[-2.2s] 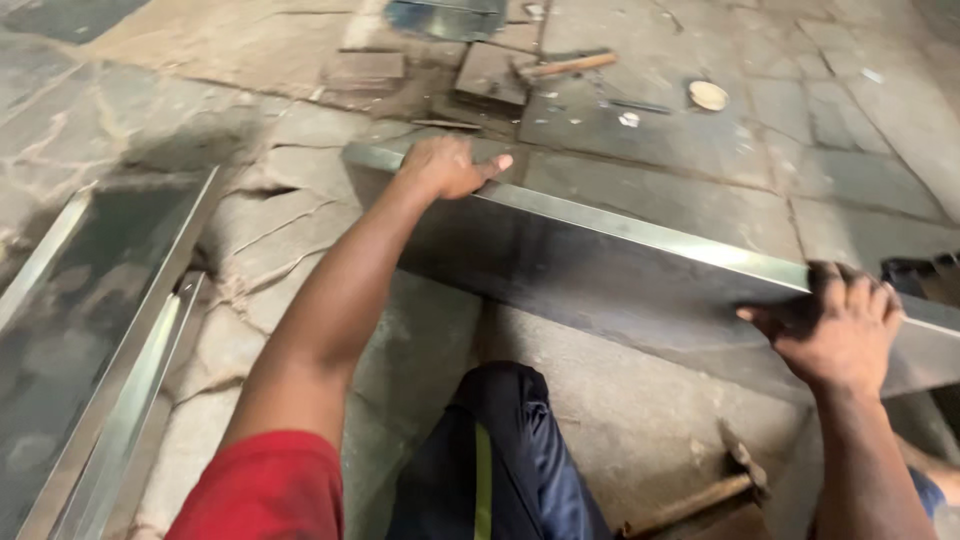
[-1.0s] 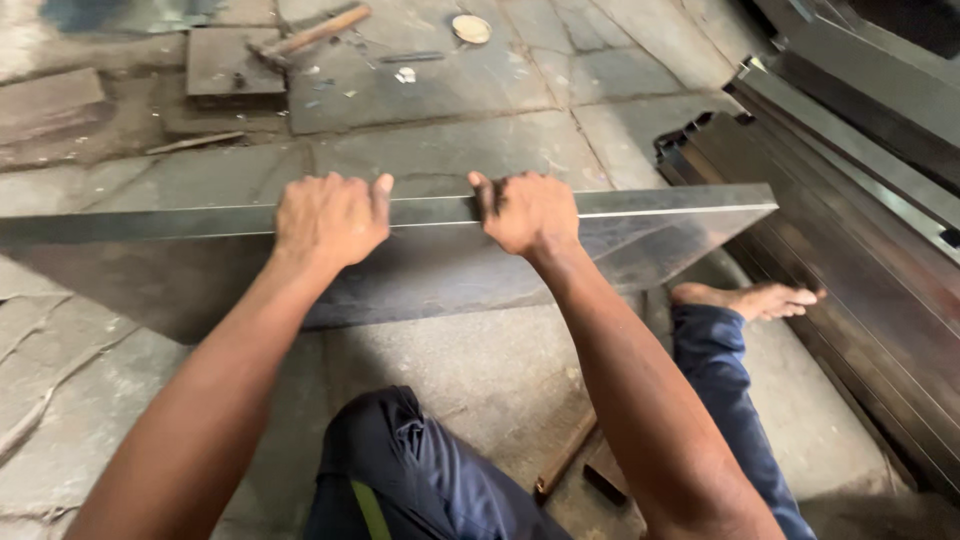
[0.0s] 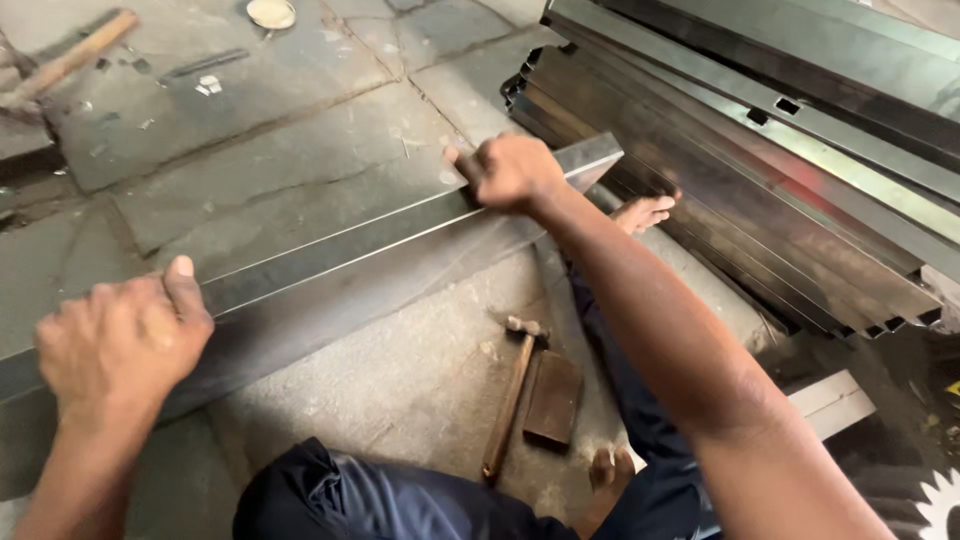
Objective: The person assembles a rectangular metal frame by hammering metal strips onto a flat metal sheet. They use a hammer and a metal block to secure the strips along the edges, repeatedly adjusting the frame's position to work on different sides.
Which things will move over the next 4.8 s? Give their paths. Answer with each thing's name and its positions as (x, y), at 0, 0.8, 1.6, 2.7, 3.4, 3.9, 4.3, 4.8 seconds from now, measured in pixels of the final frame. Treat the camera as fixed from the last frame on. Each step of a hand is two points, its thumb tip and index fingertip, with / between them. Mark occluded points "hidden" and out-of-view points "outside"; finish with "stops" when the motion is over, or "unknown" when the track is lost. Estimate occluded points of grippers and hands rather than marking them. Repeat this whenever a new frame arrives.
folded sheet-metal tray: (285, 315) (269, 300) (298, 423) (344, 399) (343, 401) (343, 417) (293, 371) (265, 367)
left hand: (171, 276)/(148, 313) (152, 282)/(136, 293) (341, 513)/(284, 538) (297, 454)/(247, 492) (296, 483)/(255, 505) (316, 436)/(272, 476) (96, 362)/(71, 395) outside
right hand: (443, 175)/(478, 189) (526, 121)/(565, 149) (415, 463)/(438, 416) (384, 355)/(406, 337) (524, 295)/(538, 272) (479, 288)/(487, 292) (430, 238)/(457, 260) (392, 236)/(420, 245)

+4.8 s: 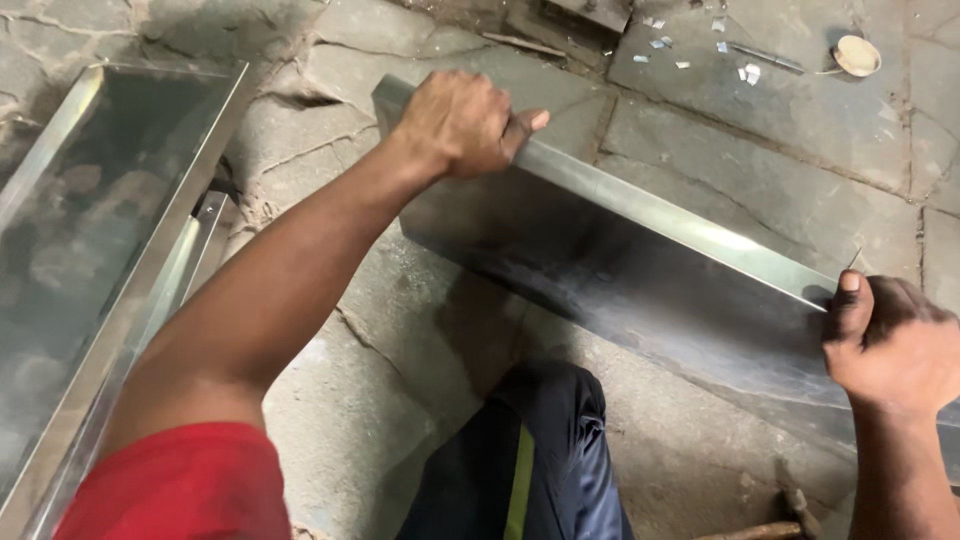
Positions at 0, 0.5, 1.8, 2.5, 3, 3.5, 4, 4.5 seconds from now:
folded sheet-metal tray: (660, 270) (704, 277) (656, 269) (601, 241) (686, 288) (689, 298) (668, 296) (636, 296)
left hand: (539, 122)/(477, 143) (533, 103)/(499, 110) (788, 334)/(760, 264) (791, 338)/(755, 265) (806, 309)/(729, 243) (682, 193)/(617, 201) (654, 174)/(621, 178) (503, 107)/(472, 126)
right hand: (859, 287)/(857, 313) (843, 284)/(852, 285) outside outside (926, 287)/(930, 336) (941, 309)/(944, 305) (666, 183)/(677, 215) (667, 187)/(679, 212)

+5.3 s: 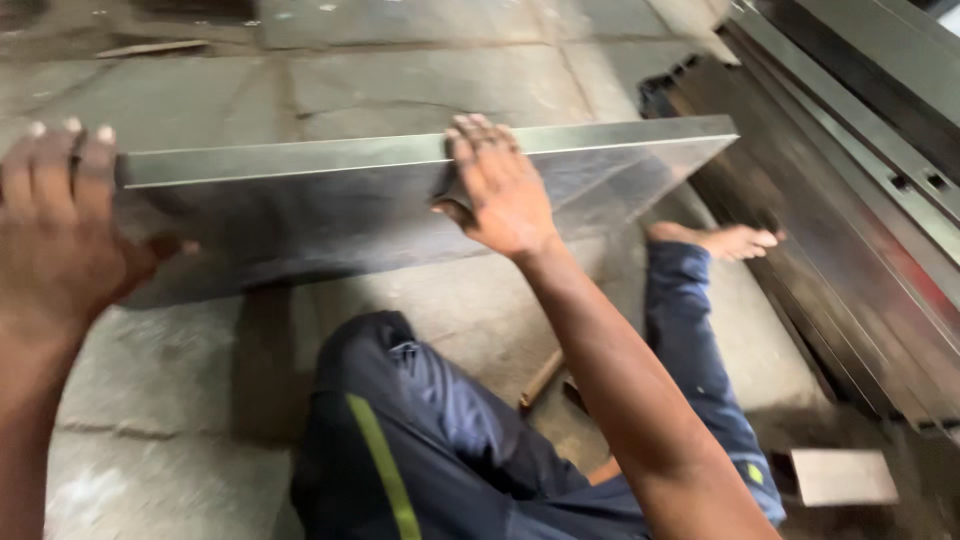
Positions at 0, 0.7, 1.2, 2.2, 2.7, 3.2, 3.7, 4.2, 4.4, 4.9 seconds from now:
folded sheet-metal tray: (345, 210) (384, 216) (437, 190) (701, 263) outside outside outside outside hidden hidden
left hand: (199, 237)/(93, 145) (481, 191)/(472, 121) (607, 170)/(621, 96) (635, 242)/(644, 150) outside outside (847, 492)/(871, 467) unknown
right hand: (434, 207)/(453, 126) (512, 187)/(535, 123) (641, 177)/(685, 95) unknown

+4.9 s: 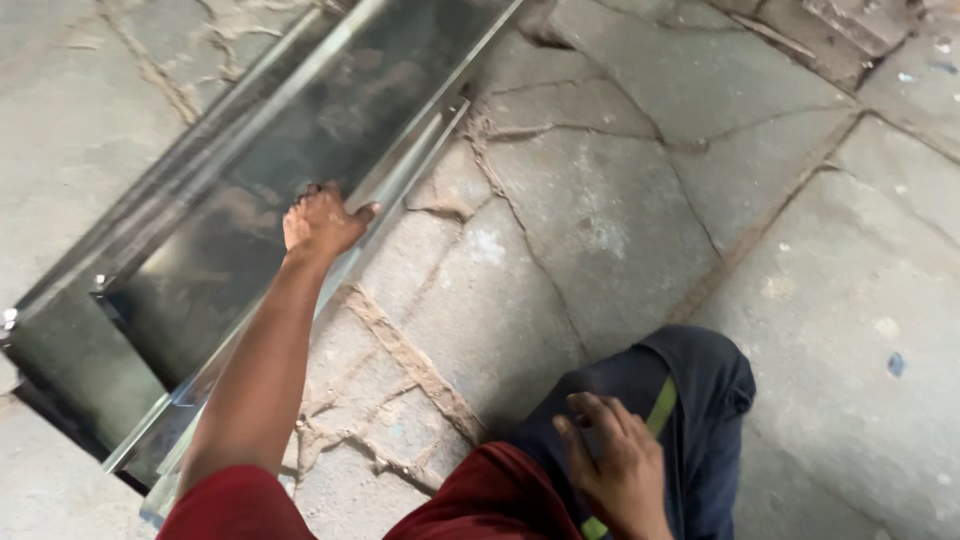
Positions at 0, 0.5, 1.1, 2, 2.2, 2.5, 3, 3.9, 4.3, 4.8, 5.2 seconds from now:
folded sheet-metal tray: (307, 150) (296, 189) (769, 169) (722, 191) (776, 211) (853, 232) (880, 275) (841, 216) (841, 240) (822, 231) (881, 231)
wooden-handled ball-peen hammer: outside outside outside outside (924, 523) (945, 537) outside outside outside outside outside
left hand: (375, 205)/(334, 189) (324, 87)/(263, 76) (837, 215)/(832, 156) (641, 249)/(639, 227) (747, 299)/(741, 266) (848, 405)/(847, 374) (828, 412)/(802, 378) (824, 416)/(803, 384) (821, 417)/(800, 387) (807, 416)/(793, 389) (794, 438)/(785, 402)
right hand: (571, 424)/(584, 406) outside outside/(766, 539) (776, 502)/(809, 517) (784, 489)/(843, 531) (813, 504)/(856, 528) (840, 531)/(868, 527) (832, 511)/(889, 477) (842, 523)/(880, 489) (861, 512)/(894, 483) outside

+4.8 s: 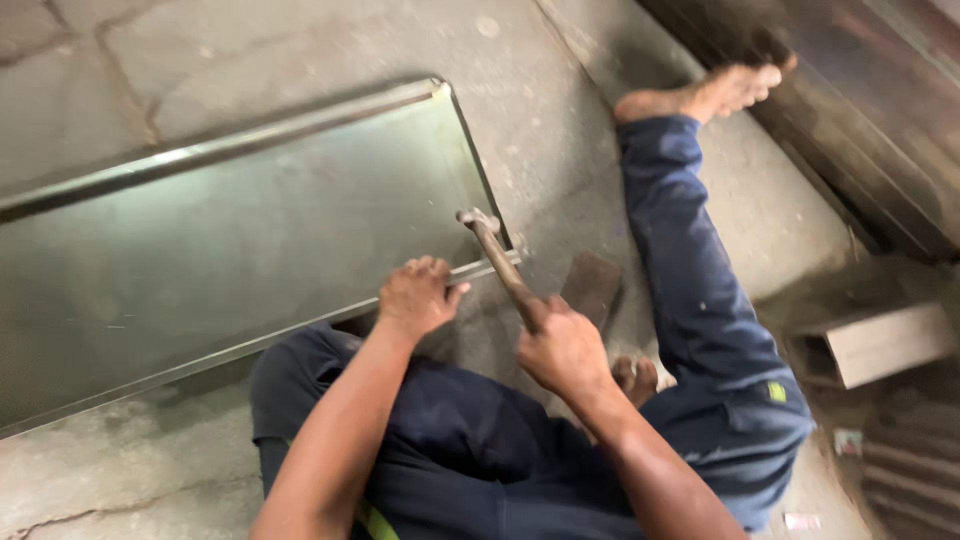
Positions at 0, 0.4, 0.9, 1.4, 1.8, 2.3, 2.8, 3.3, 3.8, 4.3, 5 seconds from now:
folded sheet-metal tray: (233, 247) (257, 198) (270, 207) (251, 205) (278, 232) (228, 205) (332, 206) (350, 205) (350, 205) (350, 205) (361, 183)
wooden-handled ball-peen hammer: (507, 273) (566, 292) (582, 300) (544, 276) (498, 272) (549, 286) (593, 286) (644, 252) (624, 253) (617, 256) (550, 274)
rectangular metal block: (590, 289) (590, 289) (590, 289) (590, 289) (590, 289) (590, 289) (590, 289) (577, 284) (427, 324) (459, 315) (467, 306)
left hand: (461, 284)/(437, 278) (474, 308)/(447, 289) (451, 305)/(409, 288) (402, 294)/(381, 274) (403, 288)/(370, 238) (461, 290)/(446, 259) (499, 332)/(500, 308) (603, 319)/(561, 258) (468, 328)/(447, 319) (462, 338)/(452, 320) (467, 322)/(460, 307)
right hand: (525, 331)/(514, 289) (570, 360)/(581, 312) (588, 340)/(593, 309) (550, 349)/(553, 295) (514, 329)/(495, 275) (554, 363)/(546, 313) (600, 332)/(604, 291) (648, 289)/(657, 262) (644, 286)/(648, 259) (643, 289)/(647, 263) (585, 311)/(574, 286)

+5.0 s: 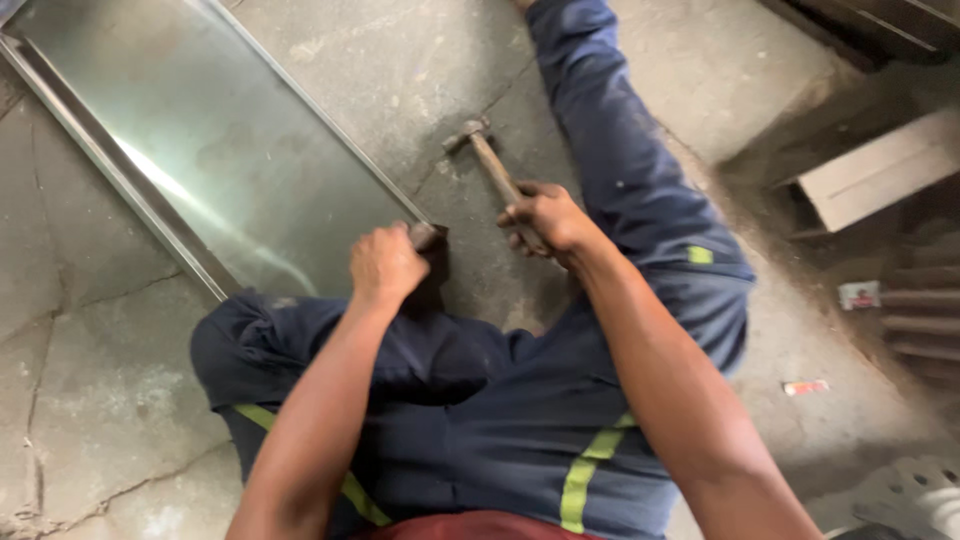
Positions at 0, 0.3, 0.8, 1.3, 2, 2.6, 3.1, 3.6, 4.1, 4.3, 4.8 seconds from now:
folded sheet-metal tray: (210, 150) (176, 128) (147, 181) (213, 236) (221, 252) (217, 310) (230, 307) (234, 289) (215, 293) (204, 298) (193, 302)
wooden-handled ball-peen hammer: (499, 180) (515, 184) (564, 273) (468, 354) (463, 370) (452, 356) (453, 359) (493, 334) (474, 358) (462, 375) (451, 371)
rectangular metal block: (422, 237) (363, 195) (259, 267) (354, 322) (350, 331) (359, 319) (364, 321) (355, 323) (355, 318) (345, 330) (354, 327)
left hand: (410, 253)/(401, 240) (380, 224)/(344, 199) (287, 323)/(240, 287) (352, 344)/(322, 327) (357, 347)/(323, 335) (363, 334)/(334, 319) (369, 333)/(336, 322) (368, 347)/(320, 336) (362, 345)/(316, 333) (360, 345)/(313, 333) (361, 349)/(319, 338)
right hand: (513, 210)/(509, 186) (519, 204)/(512, 188) (568, 320)/(554, 272) (493, 393)/(481, 342) (487, 410)/(488, 354) (467, 408)/(479, 347) (464, 411)/(477, 352) (493, 395)/(509, 337) (468, 427)/(482, 363) (463, 437)/(477, 369) (457, 428)/(468, 363)

